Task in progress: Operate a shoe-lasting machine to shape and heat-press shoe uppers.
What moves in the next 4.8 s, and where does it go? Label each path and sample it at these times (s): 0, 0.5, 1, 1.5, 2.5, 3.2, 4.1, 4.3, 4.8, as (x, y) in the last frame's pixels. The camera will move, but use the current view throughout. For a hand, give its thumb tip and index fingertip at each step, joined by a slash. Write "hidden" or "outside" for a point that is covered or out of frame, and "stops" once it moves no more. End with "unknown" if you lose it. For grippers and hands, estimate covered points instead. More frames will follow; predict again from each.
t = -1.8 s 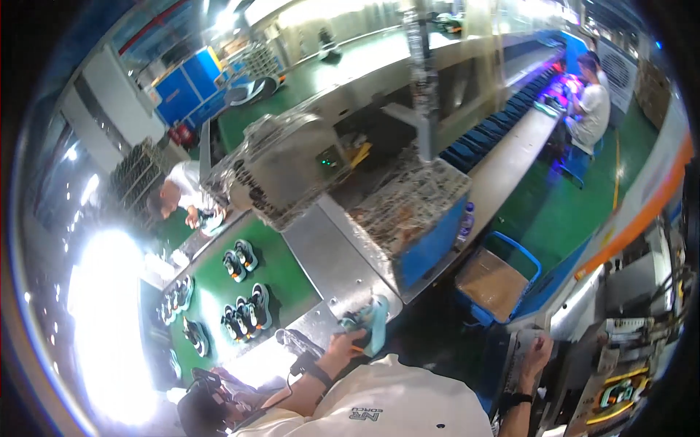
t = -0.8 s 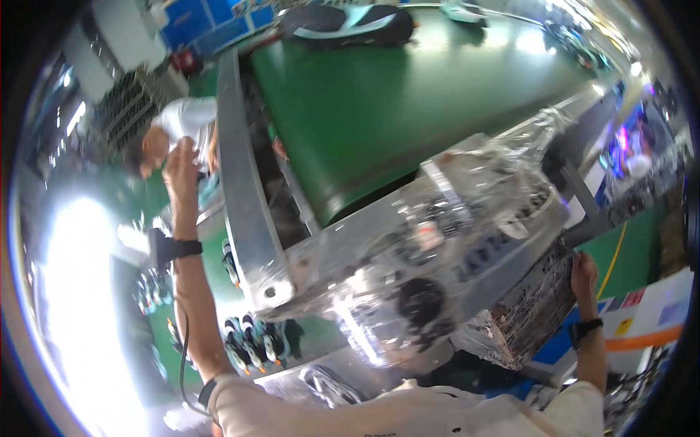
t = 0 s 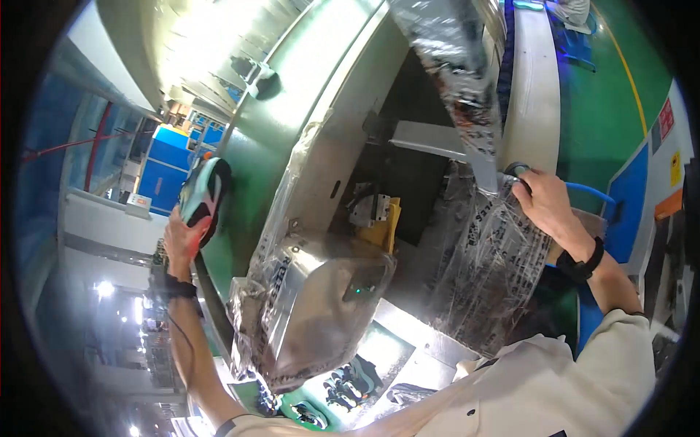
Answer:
black and teal sneaker: (205, 197) (504, 277) (498, 267) (465, 257) hidden hidden hidden hidden hidden
left hand: (203, 218)/(183, 206) (436, 309)/(429, 261) (497, 283)/(447, 242) (476, 280)/(432, 250) unknown
right hand: (519, 185)/(525, 183) (540, 307)/(506, 224) (527, 301)/(515, 226) (480, 257)/(470, 221) unknown

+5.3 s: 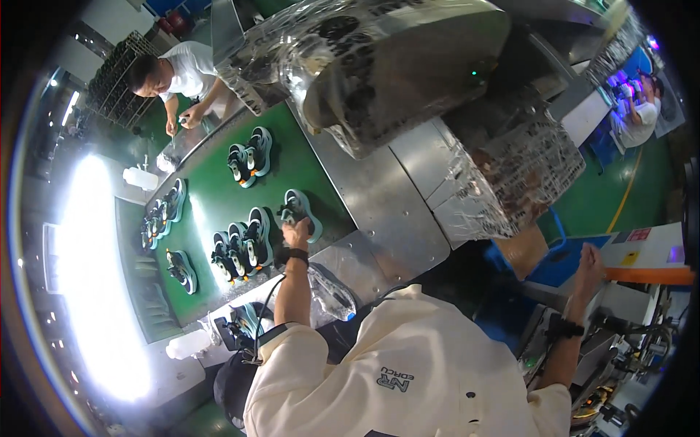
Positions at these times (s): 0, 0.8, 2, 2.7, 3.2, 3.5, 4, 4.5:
black and teal sneaker: (299, 214) (313, 210) stops
black and teal sneaker: hidden outside (526, 8) (523, 158) (536, 134) (577, 180) (586, 400) outside
left hand: (303, 222)/(292, 224) (162, 100)/(157, 94) (493, 40)/outside (518, 183)/(517, 132) (516, 156)/(509, 103) (537, 171)/(528, 130) (586, 392)/(597, 375) (577, 387)/(591, 370)
right hand: (583, 243)/(583, 243) (555, 141)/(558, 132) (571, 137)/(584, 107) (541, 186)/(541, 142) (543, 156)/(555, 126) (574, 200)/(594, 190) (573, 406)/(581, 405) outside

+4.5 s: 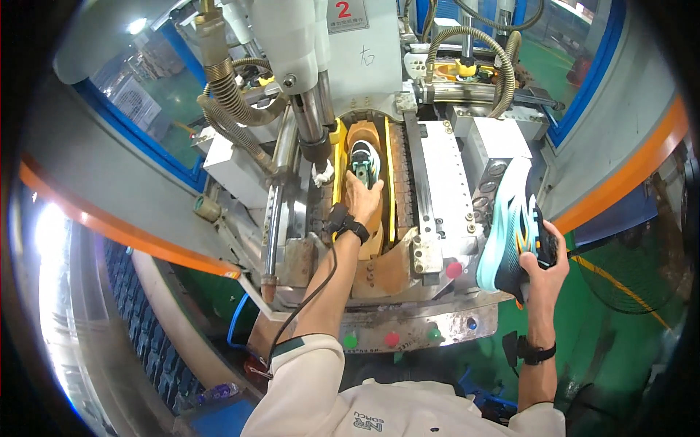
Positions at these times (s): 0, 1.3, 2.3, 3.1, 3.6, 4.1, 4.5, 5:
black and teal sneaker: (514, 232) (330, 194) stops
black and teal sneaker: (364, 164) (285, 414) outside outside outside hidden hidden hidden
black and teal sneaker: hidden hidden hidden hidden hidden outside (231, 393) (283, 339)
left hand: (377, 180)/(346, 171) (313, 424)/(306, 419) outside outside outside outside (234, 410)/(229, 375) (280, 357)/(308, 330)
right hand: (526, 252)/(542, 222) (330, 327)/(327, 324) (141, 416)/(136, 411) (112, 429)/(104, 421) unknown

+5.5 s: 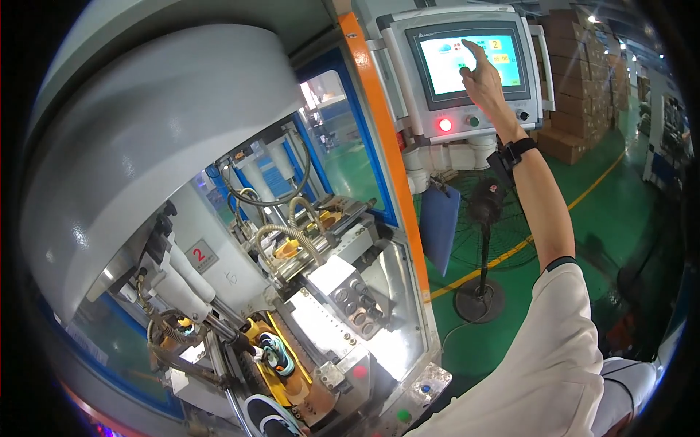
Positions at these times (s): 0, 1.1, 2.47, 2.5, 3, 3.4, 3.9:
black and teal sneaker: (271, 418) outside hidden hidden outside (366, 351) (394, 290)
black and teal sneaker: hidden hidden hidden hidden (314, 335) (314, 335) (290, 330)
left hand: outside/(316, 428) outside unknown
right hand: (462, 67)/(465, 40) outside unknown

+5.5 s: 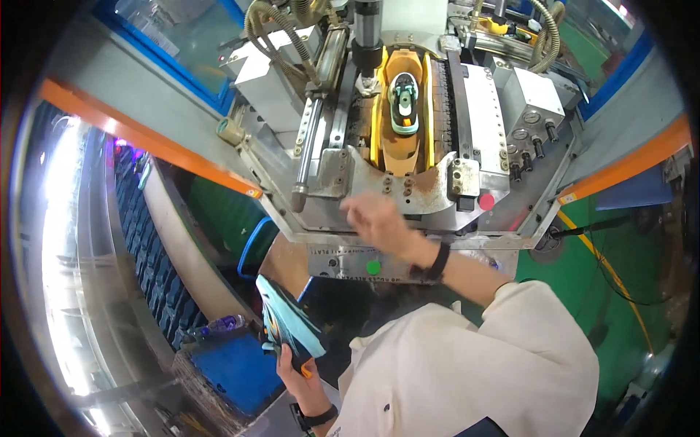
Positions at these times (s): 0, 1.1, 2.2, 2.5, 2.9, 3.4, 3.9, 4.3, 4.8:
black and teal sneaker: (288, 322) (298, 314) outside outside outside outside hidden hidden hidden
black and teal sneaker: hidden hidden outside outside outside outside (169, 436) (261, 328) (528, 178)
left hand: (282, 347)/(286, 338) (292, 337)/(295, 330) (324, 424)/(326, 422) outside/(310, 436) outside (297, 432)/(292, 428) outside/(174, 410) (265, 331)/(268, 302) (412, 115)/(383, 111)
right hand: (350, 220)/(350, 213) outside (188, 119)/(175, 98) (125, 414)/(120, 423) outside outside (187, 434)/(157, 409) (316, 364)/(295, 294) (537, 205)/(551, 176)

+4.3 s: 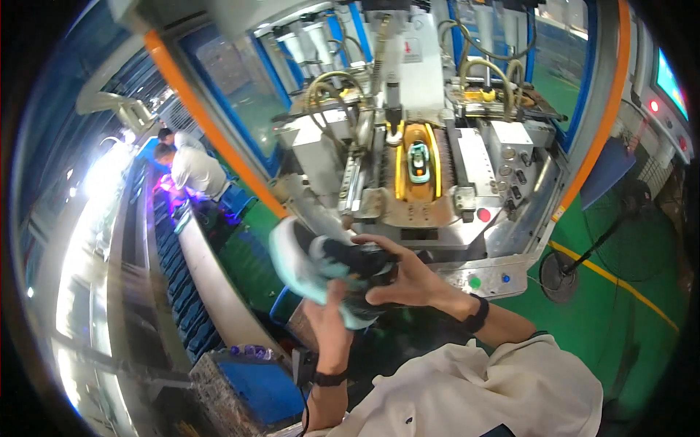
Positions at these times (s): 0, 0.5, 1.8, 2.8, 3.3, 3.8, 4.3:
black and teal sneaker: (330, 273) (505, 188) (414, 165) stops
black and teal sneaker: (418, 162) (423, 160) (333, 321) outside outside hidden hidden
left hand: (329, 283)/(330, 270) (423, 172)/(402, 174) (347, 347)/(341, 344) outside outside outside (230, 420)/(211, 419)
right hand: (372, 299)/(360, 244) (513, 199)/(520, 180) (397, 232)/(392, 226) (400, 283)/(393, 269) (353, 303)/(349, 292) (396, 272)/(400, 269) (395, 276)/(399, 273)

